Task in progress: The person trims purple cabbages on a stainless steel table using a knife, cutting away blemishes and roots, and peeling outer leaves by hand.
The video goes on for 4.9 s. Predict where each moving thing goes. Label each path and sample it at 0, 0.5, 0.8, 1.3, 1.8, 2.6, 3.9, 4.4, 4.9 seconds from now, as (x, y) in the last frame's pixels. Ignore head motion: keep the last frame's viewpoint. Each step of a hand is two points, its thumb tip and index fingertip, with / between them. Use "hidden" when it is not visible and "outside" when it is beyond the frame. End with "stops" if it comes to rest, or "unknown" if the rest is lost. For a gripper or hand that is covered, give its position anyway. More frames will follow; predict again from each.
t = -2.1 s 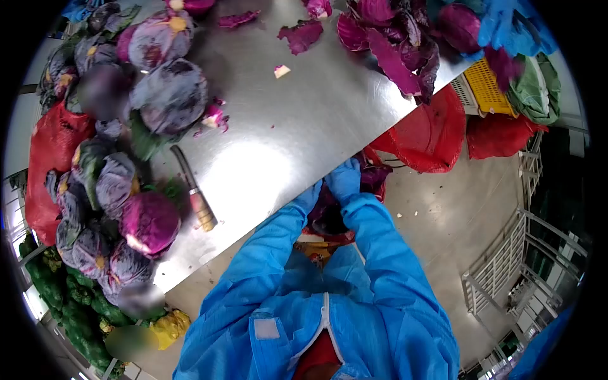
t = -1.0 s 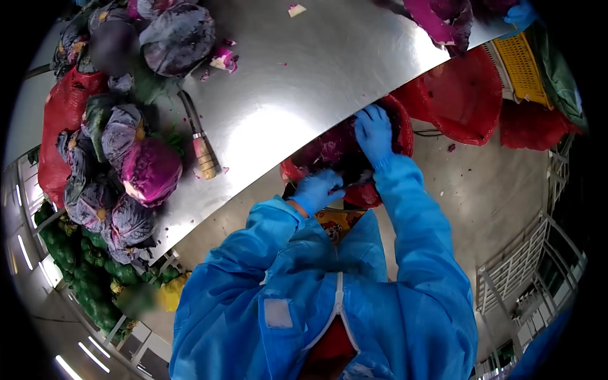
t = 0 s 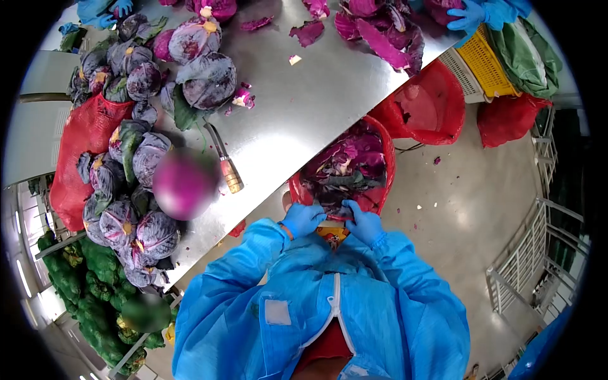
red-lined waste basket: (344, 171) (330, 194) (330, 202) (320, 206) (314, 205) (269, 219) (180, 225) stops
peeled purple cabbage: (183, 183) (183, 183) (183, 183) (183, 183) (183, 183) (171, 192) (195, 199) (189, 198) (194, 192)
curved knife with wooden handle: (224, 160) (224, 160) (224, 160) (224, 160) (224, 160) (224, 160) (203, 168) (195, 179) (193, 179)
left hand: (325, 215)/(322, 213) (307, 249)/(309, 236) (310, 248)/(312, 241) (309, 244)/(313, 240) (310, 239)/(317, 234) (165, 228)/(149, 216) (164, 208)/(171, 190) (183, 224)/(158, 187) (191, 219)/(160, 183)
right hand: (348, 222)/(347, 201) (344, 249)/(341, 223) (345, 251)/(343, 241) (341, 245)/(347, 239) (342, 246)/(344, 235) (340, 208)/(344, 199) (194, 194)/(209, 182) (191, 215)/(200, 190) (195, 206)/(201, 191)

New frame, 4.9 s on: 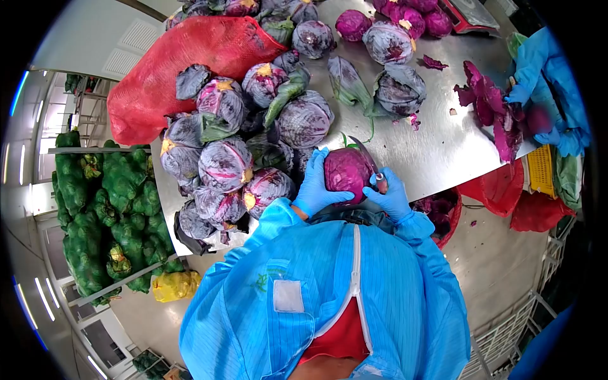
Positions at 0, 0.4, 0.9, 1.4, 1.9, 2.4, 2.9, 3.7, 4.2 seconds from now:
curved knife with wooden handle: (372, 166) (375, 162) (405, 166) (356, 164) (381, 154) (344, 153) (376, 138) (419, 157) (378, 159)
torn purple cabbage leaf: hidden hidden hidden hidden hidden hidden (361, 155) (387, 163) (402, 171)
left hand: (350, 200)/(323, 150) (360, 197)/(338, 144) (341, 201)/(324, 151) (342, 203)/(332, 150) (346, 208)/(341, 153) (348, 203)/(338, 154) (350, 183)/(328, 150) (349, 195)/(328, 149) (355, 204)/(335, 152)
right hand: (364, 191)/(375, 181) (374, 183)/(380, 174) (397, 187)/(410, 178) (356, 183)/(358, 161) (378, 157)/(384, 154) (345, 176)/(354, 156) (371, 157)/(377, 158) (401, 165)/(405, 163) (369, 182)/(376, 168)

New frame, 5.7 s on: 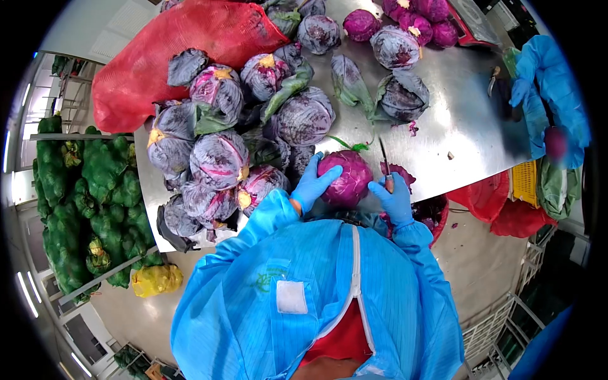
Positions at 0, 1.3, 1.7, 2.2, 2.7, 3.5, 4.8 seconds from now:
peeled purple cabbage: (344, 179) (351, 183) (353, 181) (353, 181) (351, 175) (361, 177) (358, 178)
curved knife with wooden handle: (387, 166) (395, 165) (379, 176) (365, 177) (369, 163) (367, 177) (432, 178)
left hand: (341, 171)/(323, 154) (349, 210)/(341, 151) (353, 208)/(341, 152) (357, 209)/(338, 150) (355, 201)/(330, 146) (365, 201)/(344, 148) (354, 203)/(354, 146)
right hand: (371, 185)/(383, 185) (379, 178)/(374, 167) (374, 197)/(386, 171) (370, 196)/(378, 175) (373, 178)/(375, 158) (371, 194)/(377, 171) (424, 191)/(433, 171)

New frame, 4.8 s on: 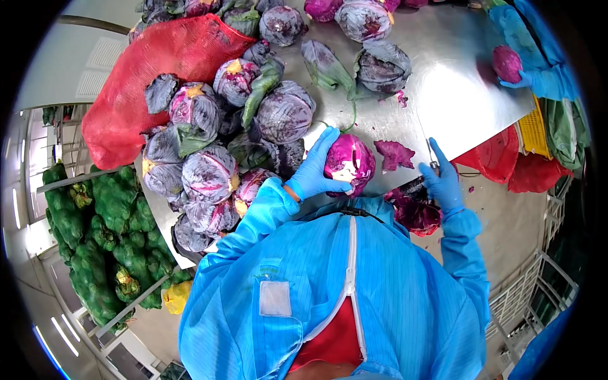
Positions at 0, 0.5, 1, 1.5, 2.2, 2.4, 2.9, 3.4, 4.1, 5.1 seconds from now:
curved knife with wooden handle: (428, 150) (373, 156) (419, 151) (367, 155) (364, 146) (365, 142) (378, 141) (353, 147) (361, 143) (364, 151)
left hand: (349, 192)/(337, 132) (352, 189)/(334, 131) (351, 192)/(342, 137) (358, 191)/(351, 137) (355, 192)/(353, 137) (360, 192)/(353, 139) (355, 195)/(356, 141) (364, 188)/(351, 130) (363, 189)/(351, 133) (348, 194)/(330, 139)
right hand: (421, 165)/(428, 141) (371, 175)/(377, 161) (416, 172)/(428, 161) (366, 182)/(376, 162) (361, 182)/(372, 147) (368, 172)/(375, 146) (372, 173)/(378, 140) (371, 170)/(373, 149) (373, 163)/(375, 149) (366, 179)/(371, 162)

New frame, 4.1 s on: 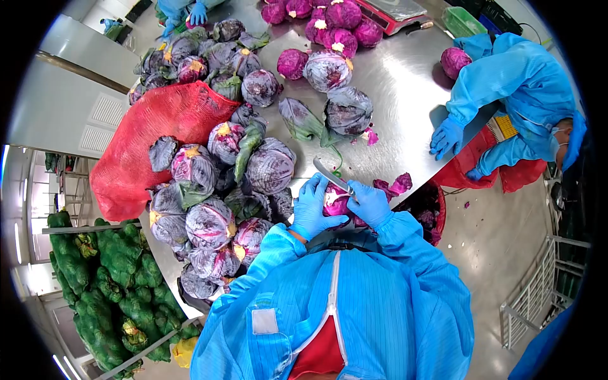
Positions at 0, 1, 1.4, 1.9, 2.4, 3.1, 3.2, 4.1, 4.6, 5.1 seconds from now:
peeled purple cabbage: (334, 202) (326, 207) (330, 208) (317, 209) (327, 205) (334, 202) (335, 205) (328, 206) (324, 209) (323, 207)
curved knife with wooden handle: (337, 181) (341, 188) (345, 188) (405, 187) (341, 185) (351, 173) (371, 159) (338, 187) stops
left hand: (344, 222)/(325, 174) (332, 228)/(309, 183) (336, 228)/(318, 180) (318, 230)/(304, 185) (331, 217)/(316, 174) (343, 206)/(335, 168) (345, 212)/(340, 169) (338, 226)/(320, 180) (334, 227)/(318, 183) (334, 224)/(315, 180)
right hand: (350, 197)/(350, 185) (347, 212)/(349, 198) (353, 209)/(355, 197) (400, 210)/(404, 202) (345, 211)/(345, 180) (357, 189)/(361, 182) (369, 177)/(373, 174) (346, 212)/(348, 195) (347, 208)/(352, 204) (343, 209)/(349, 206)

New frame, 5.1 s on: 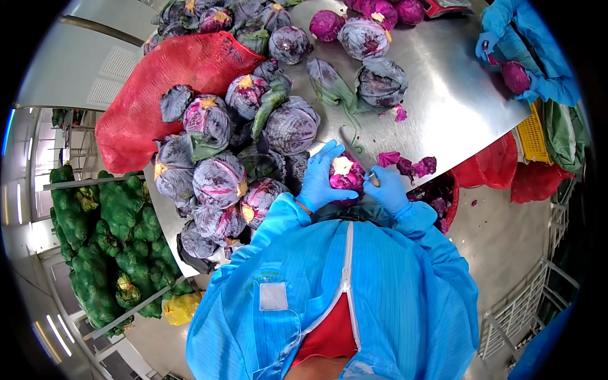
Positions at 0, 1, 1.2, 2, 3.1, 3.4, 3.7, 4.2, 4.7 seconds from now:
peeled purple cabbage: (345, 177) (344, 175) (343, 175) (348, 179) (338, 176) (347, 175) (368, 157) (459, 121) (471, 107)
curved knife with wooden handle: (360, 161) (390, 133) (357, 156) (379, 162) (402, 154) (434, 182) (442, 196) (456, 203) (461, 194)
left hand: (353, 196)/(340, 148) (350, 188)/(333, 143) (350, 194)/(334, 149) (354, 199)/(341, 151) (336, 198)/(311, 153) (347, 195)/(324, 150) (365, 172)/(343, 134) (458, 138)/(438, 94) (439, 82)/(429, 55)
right hand: (365, 182)/(371, 180) (377, 161)/(378, 154) (360, 184)/(367, 169) (380, 188)/(384, 160) (407, 170)/(410, 153) (428, 193)/(435, 184) (432, 207)/(437, 202) (443, 212)/(448, 206) (447, 199)/(452, 190)

